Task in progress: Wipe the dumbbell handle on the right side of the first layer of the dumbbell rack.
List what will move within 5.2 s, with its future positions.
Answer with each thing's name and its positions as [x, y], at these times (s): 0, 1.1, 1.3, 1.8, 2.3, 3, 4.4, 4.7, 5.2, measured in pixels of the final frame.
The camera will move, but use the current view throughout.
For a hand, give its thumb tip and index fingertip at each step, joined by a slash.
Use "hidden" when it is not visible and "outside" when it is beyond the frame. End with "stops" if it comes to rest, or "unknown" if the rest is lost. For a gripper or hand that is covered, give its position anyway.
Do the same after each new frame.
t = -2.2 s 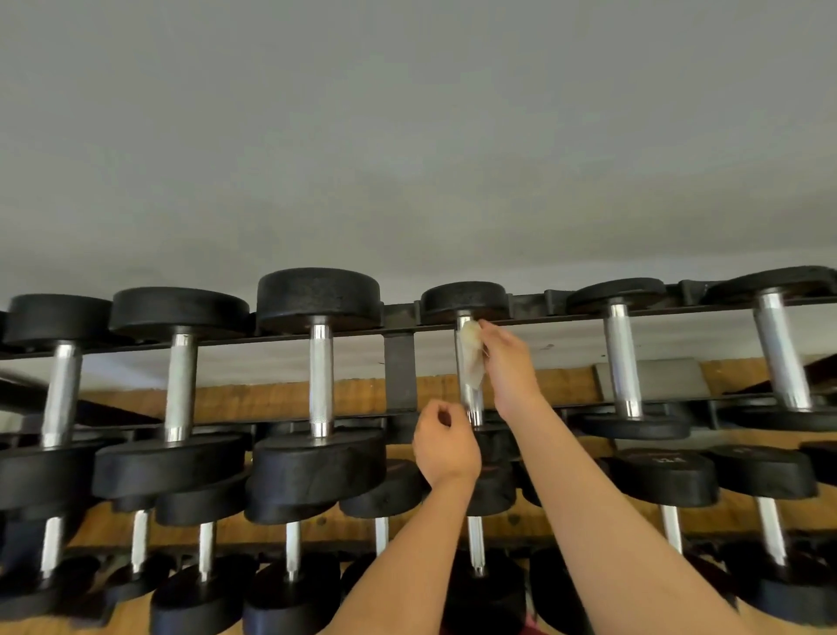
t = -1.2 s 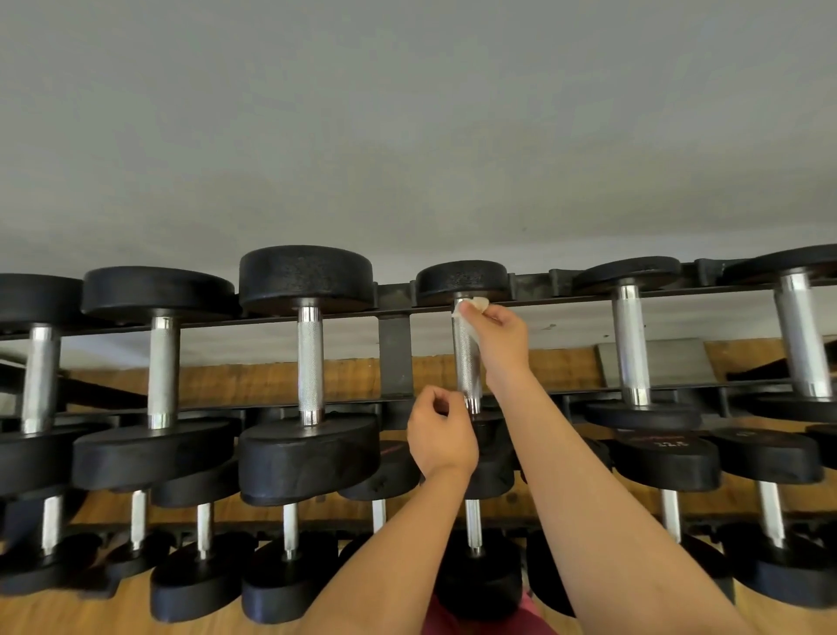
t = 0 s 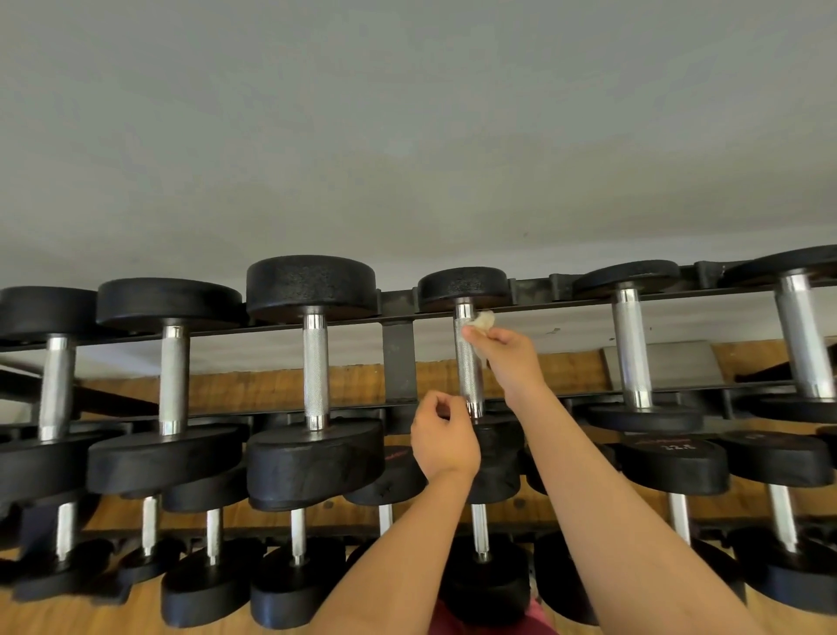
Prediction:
crumpled white wet wipe: [481, 327] [478, 319] [497, 327] [487, 336] [489, 332] [474, 351] [477, 336] [484, 338] [468, 355]
right hand: [465, 326]/[468, 329] [462, 318]/[464, 325] [485, 328]/[482, 348] [489, 337]/[488, 327] [489, 335]/[489, 314] [468, 336]/[467, 350] [468, 331]/[469, 350] [475, 331]/[473, 352] [467, 361]/[465, 367]

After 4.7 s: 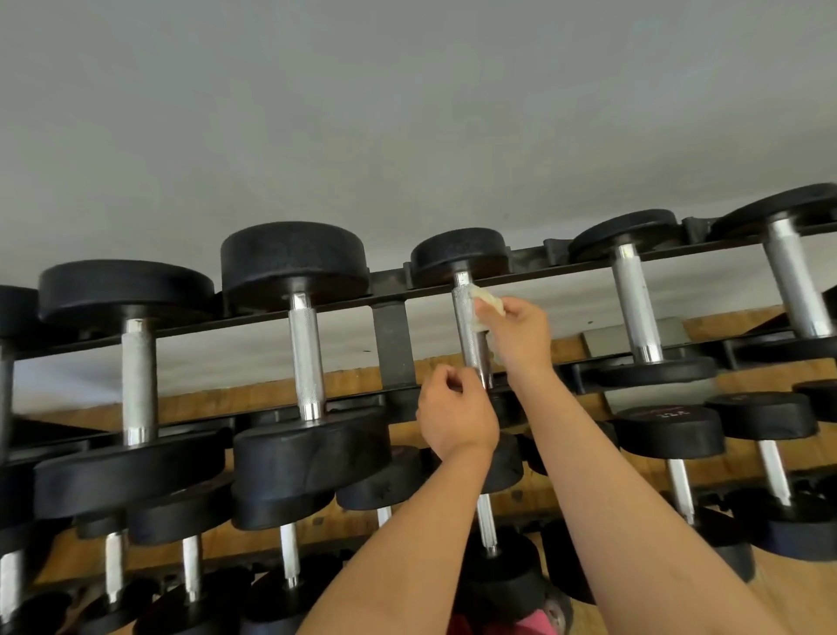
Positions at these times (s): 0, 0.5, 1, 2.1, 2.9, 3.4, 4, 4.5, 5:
crumpled white wet wipe: [487, 305] [472, 324] [488, 331] [481, 347] [482, 360] [488, 363] [496, 362] [463, 360] [412, 337]
left hand: [461, 368]/[473, 389] [455, 370]/[470, 386] [451, 370]/[467, 383] [452, 372]/[466, 386] [458, 370]/[470, 386] [446, 374]/[456, 375] [449, 372]/[461, 376] [431, 356]/[454, 349] [396, 327]/[394, 324]
right hand: [477, 299]/[477, 321] [471, 331]/[470, 338] [476, 326]/[485, 348] [479, 336]/[477, 340] [472, 366]/[476, 363] [480, 377]/[487, 366] [489, 374]/[498, 350] [485, 353]/[462, 347] [480, 364]/[472, 370]

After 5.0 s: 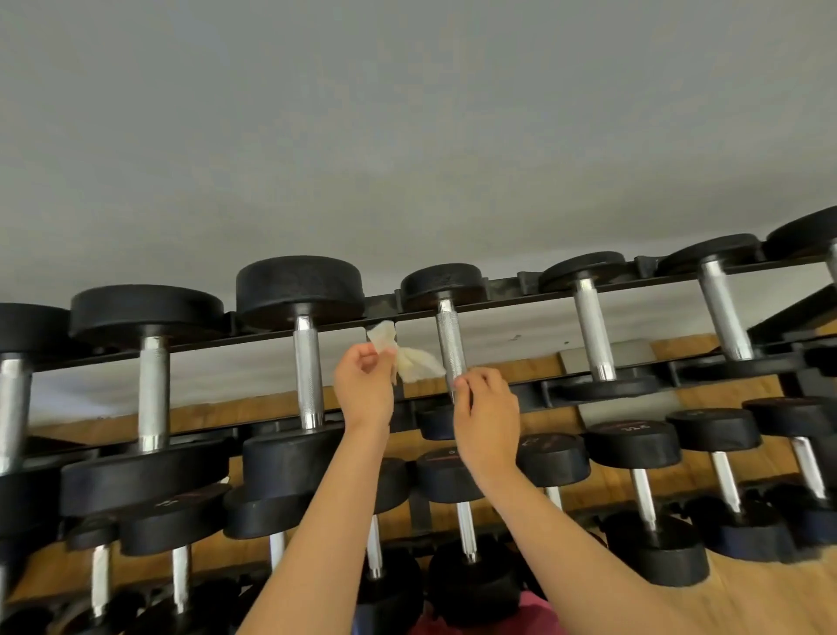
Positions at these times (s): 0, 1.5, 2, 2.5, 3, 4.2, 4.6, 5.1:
crumpled white wet wipe: [403, 355] [438, 315] [431, 313] [448, 311] [424, 316] [436, 332] [452, 330] [457, 329]
left hand: [389, 346]/[387, 344] [445, 310]/[441, 312] [436, 309]/[440, 311] [451, 303]/[449, 314] [440, 305]/[438, 312] [420, 318]/[439, 326] [447, 314]/[442, 318] [446, 313]/[453, 326]

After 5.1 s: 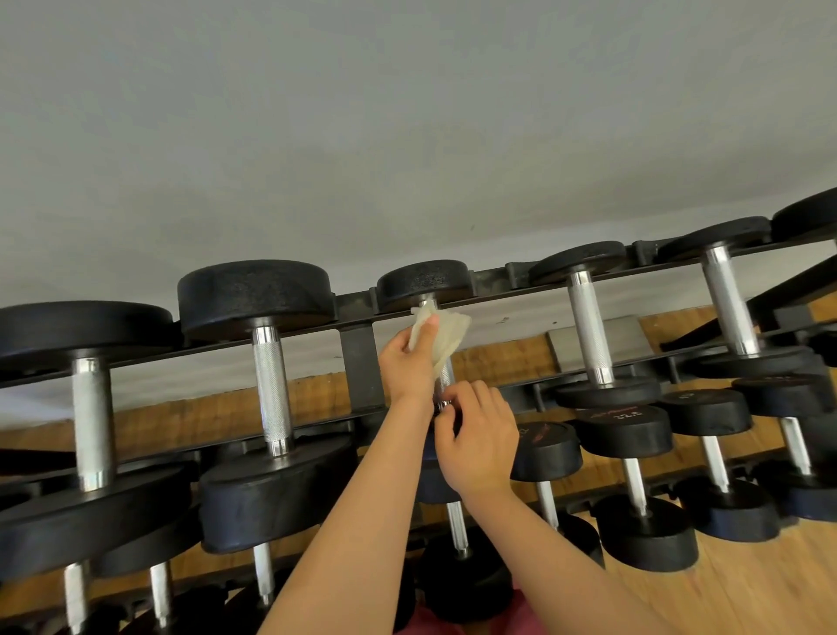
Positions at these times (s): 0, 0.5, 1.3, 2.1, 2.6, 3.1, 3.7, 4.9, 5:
crumpled white wet wipe: [441, 334] [438, 332] [444, 356] [447, 358] [433, 356] [433, 375] [436, 378] [440, 399] [431, 402]
left hand: [427, 316]/[436, 330] [426, 315]/[429, 325] [440, 335]/[434, 334] [439, 336]/[437, 338] [425, 338]/[430, 352] [428, 363]/[433, 380] [438, 366]/[441, 377] [445, 403]/[435, 423] [438, 403]/[433, 421]
right hand: [448, 401]/[444, 402] [449, 403]/[444, 402] [449, 402]/[444, 405] [451, 402]/[446, 405] [452, 402]/[446, 406] [450, 402]/[446, 405] [459, 392]/[453, 395] [493, 382]/[468, 393] [493, 382]/[468, 393]

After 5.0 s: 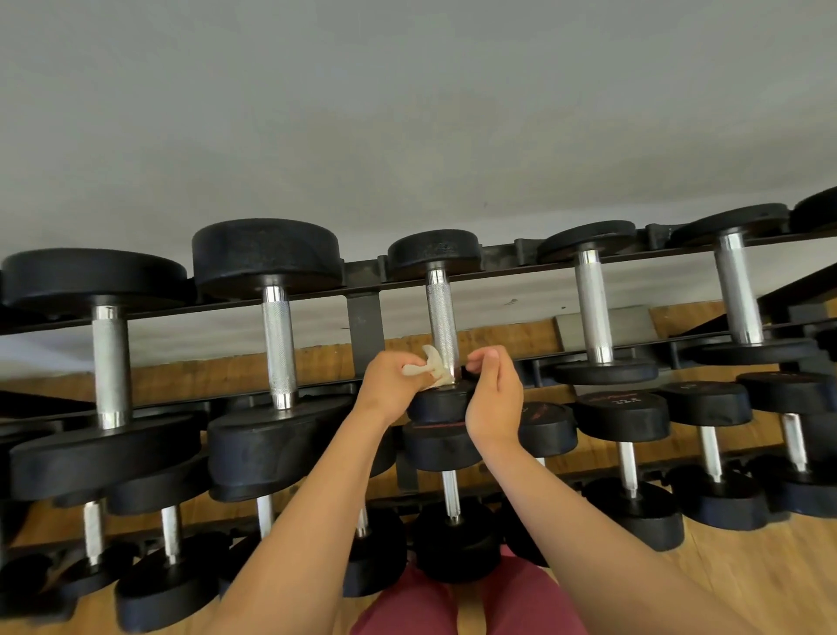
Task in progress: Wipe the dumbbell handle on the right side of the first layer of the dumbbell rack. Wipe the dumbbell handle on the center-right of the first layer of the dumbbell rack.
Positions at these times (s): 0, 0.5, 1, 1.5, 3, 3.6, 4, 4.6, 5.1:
crumpled white wet wipe: [430, 369] [432, 357] [437, 314] [437, 325] [555, 239] [590, 233] [638, 241] [607, 282] [590, 382]
left hand: [437, 371]/[432, 387] [439, 356]/[442, 362] [438, 301]/[437, 319] [437, 315]/[433, 305] [592, 335]/[579, 334] [587, 336]/[591, 344] [586, 338]/[594, 344] [585, 364]/[589, 355] [569, 358]/[590, 358]
right hand: [492, 353]/[468, 363] [492, 354]/[469, 363] [490, 354]/[469, 362] [513, 375]/[499, 376] [571, 233]/[560, 229] [596, 243]/[588, 224] [641, 241]/[637, 229] [621, 286]/[612, 270] [605, 394]/[592, 374]

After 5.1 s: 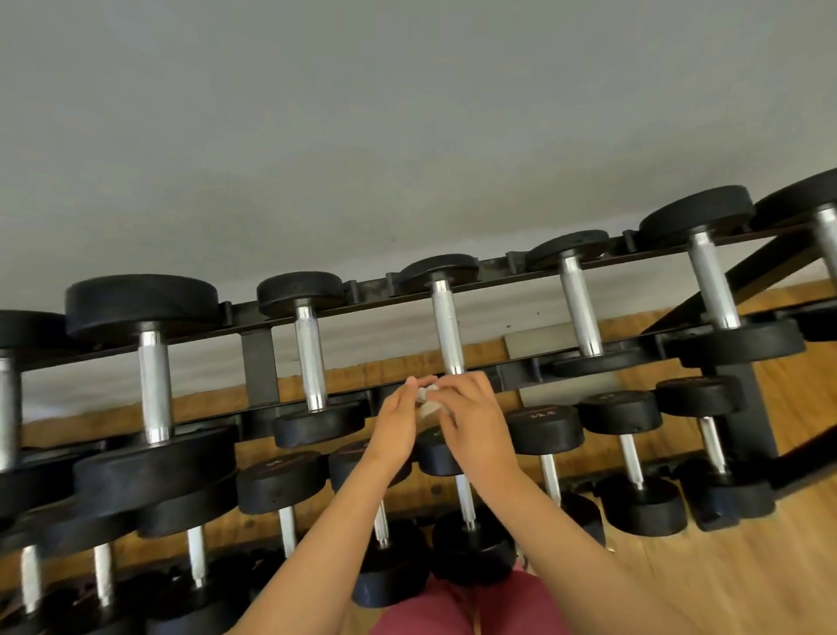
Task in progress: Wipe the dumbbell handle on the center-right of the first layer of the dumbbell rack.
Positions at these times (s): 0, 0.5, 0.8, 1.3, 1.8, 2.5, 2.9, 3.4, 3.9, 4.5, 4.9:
crumpled white wet wipe: [428, 401] [454, 388] [501, 389] [468, 398] [426, 403] [420, 406] [436, 361] [439, 370] stops
left hand: [414, 380]/[441, 378] [434, 388]/[444, 382] [433, 390]/[441, 378] [424, 397]/[427, 378] [435, 406]/[433, 387] [409, 391]/[412, 377] [446, 371]/[434, 347] [453, 372]/[449, 370] [460, 375]/[447, 364] [451, 377]/[443, 364] [451, 374]/[444, 369]
right hand: [442, 411]/[429, 393] [463, 397]/[457, 376] [503, 385]/[500, 375] [467, 401]/[463, 382] [443, 407]/[425, 381] [484, 361]/[469, 361] [481, 347]/[465, 357] stops

